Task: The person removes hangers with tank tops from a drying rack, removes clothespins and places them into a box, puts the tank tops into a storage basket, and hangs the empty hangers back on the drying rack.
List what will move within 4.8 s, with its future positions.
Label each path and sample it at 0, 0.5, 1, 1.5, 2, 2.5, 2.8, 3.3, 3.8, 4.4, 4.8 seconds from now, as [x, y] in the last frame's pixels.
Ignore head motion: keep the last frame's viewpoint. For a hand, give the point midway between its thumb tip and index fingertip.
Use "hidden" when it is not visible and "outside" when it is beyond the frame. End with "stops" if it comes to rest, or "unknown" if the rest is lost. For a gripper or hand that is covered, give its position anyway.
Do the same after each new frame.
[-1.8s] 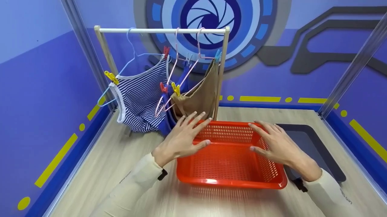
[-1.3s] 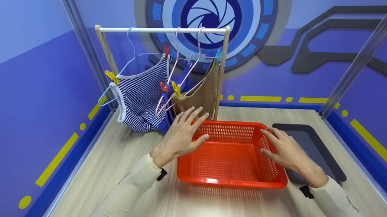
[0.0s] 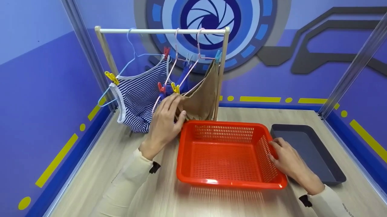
pink wire hanger: [197, 63] [197, 63] [198, 64] [198, 64] [197, 62] [192, 60] [193, 58] [186, 57] [175, 55] [166, 53] [180, 55]
tan tank top: [200, 101] [200, 101] [201, 101] [201, 102] [200, 101] [196, 101] [197, 100] [191, 100] [183, 102] [175, 105] [185, 109]
light blue clothespin: [218, 55] [218, 55] [218, 56] [219, 55] [218, 57] [214, 53] [217, 52] [212, 49] [202, 46] [200, 39] [222, 43]
yellow clothespin: [175, 89] [175, 89] [179, 90] [179, 90] [177, 89] [172, 87] [171, 86] [163, 87] [148, 90] [133, 93] [140, 98]
left hand: [185, 106] [178, 101] [182, 99] [181, 101] [179, 98] [174, 97] [173, 96] [165, 97] [151, 101] [136, 104] [142, 110]

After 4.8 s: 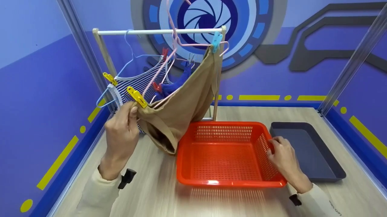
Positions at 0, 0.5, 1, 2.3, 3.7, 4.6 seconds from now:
pink wire hanger: [175, 54] [207, 68] [225, 89] [233, 120] stops
tan tank top: [182, 108] [195, 121] [203, 135] [210, 144] stops
light blue clothespin: [216, 41] [247, 60] [261, 87] [263, 122] [263, 124] [262, 125]
yellow clothespin: [137, 97] [162, 105] [180, 114] [192, 131] [192, 136] [191, 135]
left hand: [140, 110] [162, 115] [180, 123] [192, 138] [190, 142] [191, 143]
right hand: [271, 147] [271, 147] [271, 147] [271, 147] [268, 121] [266, 125]

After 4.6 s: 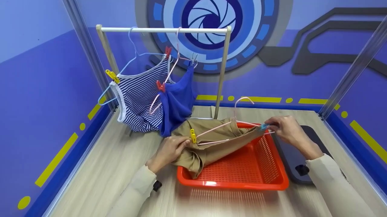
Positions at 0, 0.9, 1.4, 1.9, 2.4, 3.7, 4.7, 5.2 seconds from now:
pink wire hanger: [235, 124] [235, 123] [236, 124] [236, 124] [235, 124] [236, 124] [236, 124] [226, 125]
light blue clothespin: [264, 127] [264, 127] [275, 120] [293, 122] hidden [290, 148] stops
right hand: [268, 127] [269, 126] [280, 120] [292, 121] [292, 134] [294, 135] [255, 135] [230, 132]

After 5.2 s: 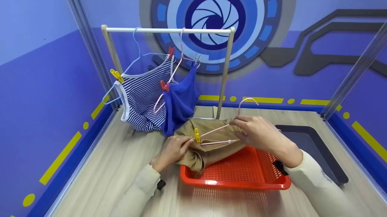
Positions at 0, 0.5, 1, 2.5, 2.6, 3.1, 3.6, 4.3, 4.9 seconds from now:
pink wire hanger: [229, 125] [240, 121] [240, 124] [239, 125] [239, 125] [240, 123] [221, 130] [238, 125] [239, 126]
yellow clothespin: [197, 136] [197, 136] [196, 135] [197, 134] [197, 133] [202, 124] [222, 116] [262, 112] [292, 119]
right hand: [233, 132] [209, 132] [198, 136] [199, 134] [200, 133] [203, 128] [220, 120] [260, 115] [291, 119]

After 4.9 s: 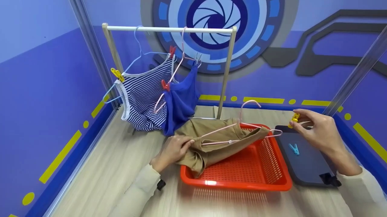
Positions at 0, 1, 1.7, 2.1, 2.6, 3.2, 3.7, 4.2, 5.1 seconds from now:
yellow clothespin: [294, 120] [306, 138] [305, 149] [303, 150] [303, 150] [303, 150] hidden hidden hidden
right hand: [293, 120] [304, 136] [305, 147] [303, 143] [295, 124] [272, 126] [262, 130] [263, 130] [273, 129]

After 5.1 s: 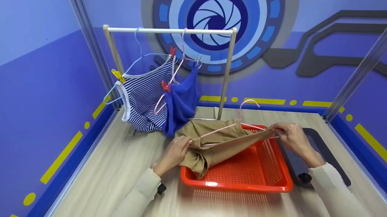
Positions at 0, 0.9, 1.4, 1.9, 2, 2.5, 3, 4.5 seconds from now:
right hand: [274, 130] [280, 130] [284, 131] [284, 136] [283, 136] [281, 138] [280, 134] [279, 133]

